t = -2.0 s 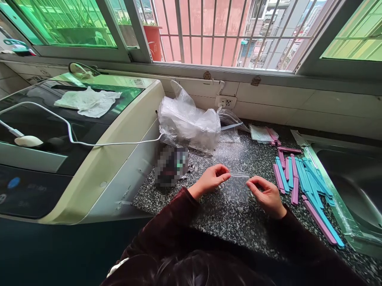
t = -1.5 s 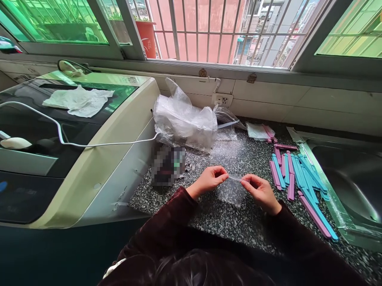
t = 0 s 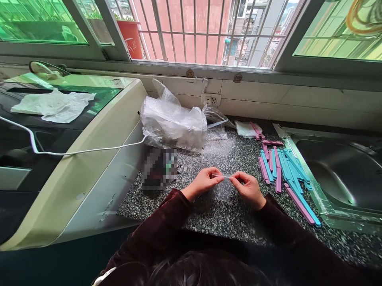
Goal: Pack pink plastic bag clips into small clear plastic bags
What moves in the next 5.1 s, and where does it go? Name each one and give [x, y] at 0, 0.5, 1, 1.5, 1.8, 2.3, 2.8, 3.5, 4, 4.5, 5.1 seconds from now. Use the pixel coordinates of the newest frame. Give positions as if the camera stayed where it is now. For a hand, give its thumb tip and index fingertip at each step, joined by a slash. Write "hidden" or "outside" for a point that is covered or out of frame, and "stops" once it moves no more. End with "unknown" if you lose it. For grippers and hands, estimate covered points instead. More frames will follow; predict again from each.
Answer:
small clear plastic bag: [223, 189] [219, 182] [215, 180] [211, 178] [213, 179] [212, 185] [208, 183] [211, 187] [212, 187] [213, 188] [215, 189]
pink bag clip: [273, 143] [270, 143] [264, 137] [241, 148] [233, 165] [224, 168] [221, 171] [218, 174] stops
left hand: [226, 179]/[221, 180] [220, 175]/[216, 176] [216, 170]/[215, 172] [214, 167]/[212, 170] [214, 168]/[212, 171] [216, 172]/[215, 172] [215, 164]/[211, 171] [218, 168]/[214, 175] [220, 179]/[219, 176] [216, 164]/[213, 178] [213, 163]/[214, 176]
right hand: [229, 177]/[231, 182] [272, 141]/[272, 142] [260, 131]/[265, 141] [245, 147]/[245, 144] [241, 165]/[242, 161] [233, 171]/[234, 166] [227, 176]/[228, 170] [224, 177]/[222, 174] stops

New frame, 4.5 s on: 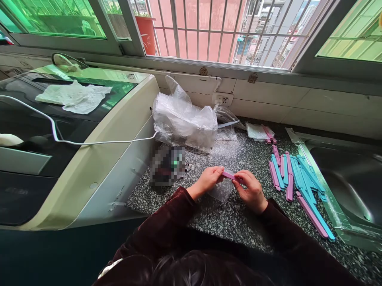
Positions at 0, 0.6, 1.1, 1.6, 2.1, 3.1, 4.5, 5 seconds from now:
small clear plastic bag: [221, 190] [224, 191] [224, 191] [224, 187] [223, 184] [218, 176] [214, 173] [214, 173]
pink bag clip: [230, 176] [230, 175] [229, 175] [229, 174] [233, 173] [240, 169] stops
left hand: [227, 166]/[222, 179] [223, 164]/[223, 177] [220, 164]/[223, 176] [221, 162]/[221, 174] [220, 159]/[219, 172] [210, 154]/[212, 165] [206, 151]/[209, 162] [207, 152]/[209, 164]
right hand: [235, 180]/[233, 178] [236, 180]/[233, 177] [236, 180]/[234, 178] [236, 179]/[234, 176] [240, 177]/[240, 175] [250, 173]/[250, 171] [254, 170]/[255, 165] [250, 173]/[252, 168]

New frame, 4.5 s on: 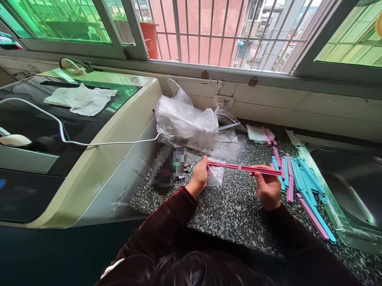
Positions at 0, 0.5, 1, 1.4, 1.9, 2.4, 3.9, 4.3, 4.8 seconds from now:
small clear plastic bag: [215, 174] [215, 174] [219, 179] [219, 180] [228, 183] [225, 182] [229, 179] stops
pink bag clip: [242, 168] [241, 170] [246, 177] [246, 176] [250, 172] [246, 177] [232, 173] [231, 172] [229, 173]
left hand: [207, 153]/[210, 164] [208, 153]/[210, 165] [214, 157]/[213, 169] [217, 158]/[216, 169] [231, 177]/[230, 175] [231, 174]/[230, 177] [228, 170]/[222, 179] [228, 171]/[221, 179] [230, 174]/[223, 180]
right hand: [255, 172]/[256, 166] [251, 174]/[252, 169] [240, 178]/[242, 172] [242, 177]/[243, 175] [247, 172]/[248, 170] [243, 178]/[243, 176] [247, 179]/[246, 176] [246, 179]/[243, 174] [243, 180]/[241, 174]

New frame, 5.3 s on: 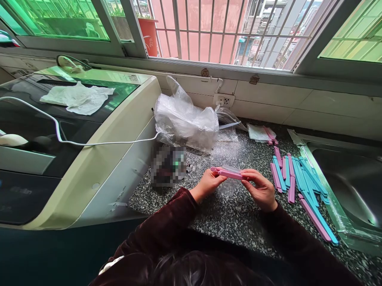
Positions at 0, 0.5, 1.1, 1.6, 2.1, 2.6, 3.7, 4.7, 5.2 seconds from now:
small clear plastic bag: [230, 180] [231, 179] [230, 179] [231, 178] [230, 181] [235, 178] [229, 177] [230, 176] [245, 162]
pink bag clip: [229, 173] [232, 172] [233, 173] [235, 175] [235, 176] [236, 171] [230, 168] [230, 173] [246, 157]
left hand: [231, 175]/[227, 179] [231, 175]/[229, 174] [226, 167]/[224, 171] [228, 170]/[225, 175] [228, 170]/[223, 178] [234, 179]/[226, 183] [226, 169]/[219, 172] [229, 171]/[220, 174] [244, 168]/[237, 171]
right hand: [242, 180]/[240, 176] [244, 179]/[242, 174] [243, 178]/[242, 175] [243, 178]/[241, 174] [242, 179]/[242, 181] [248, 177]/[247, 178] [235, 182]/[236, 184] [241, 178]/[239, 174] [255, 166]/[256, 167]

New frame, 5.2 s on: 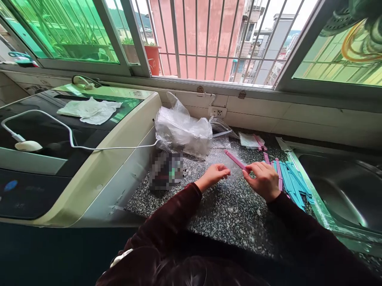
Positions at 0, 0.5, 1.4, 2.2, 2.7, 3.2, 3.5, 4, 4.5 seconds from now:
small clear plastic bag: [235, 165] [251, 144] [247, 139] stops
pink bag clip: [236, 161] [259, 141] [253, 137] stops
large clear plastic bag: hidden hidden hidden [180, 128] [191, 139] [196, 149] [203, 165] [220, 210] [221, 209]
left hand: [234, 171]/[229, 174] [252, 150]/[242, 140] [244, 148]/[245, 141] [194, 146]/[186, 138] [189, 140]/[187, 136] [180, 136]/[179, 136] [189, 157]/[191, 158] [193, 224]/[196, 230] [193, 211]/[193, 205]
right hand: [244, 169]/[246, 170] [264, 147]/[265, 149] [254, 139]/[258, 140] [175, 117]/[181, 118] [190, 128]/[193, 131] [212, 147]/[215, 151] [235, 167]/[234, 169] [257, 240]/[249, 240] [258, 220]/[256, 218]

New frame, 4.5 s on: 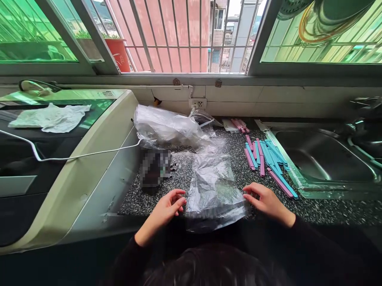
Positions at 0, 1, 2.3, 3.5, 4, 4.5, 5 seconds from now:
large clear plastic bag: [213, 191] [214, 165] [225, 177] [222, 178] [219, 177] [221, 175] [218, 170]
left hand: [187, 199]/[186, 194] [193, 143]/[191, 143] [203, 181]/[208, 178] [195, 164]/[197, 164] [194, 166]/[199, 166] [199, 162]/[200, 163] [206, 176]/[209, 174]
right hand: [245, 194]/[244, 192] [229, 135]/[229, 136] [248, 175]/[247, 178] [240, 161]/[234, 161] [232, 184]/[228, 184] [231, 157]/[229, 154] [226, 156]/[226, 158]

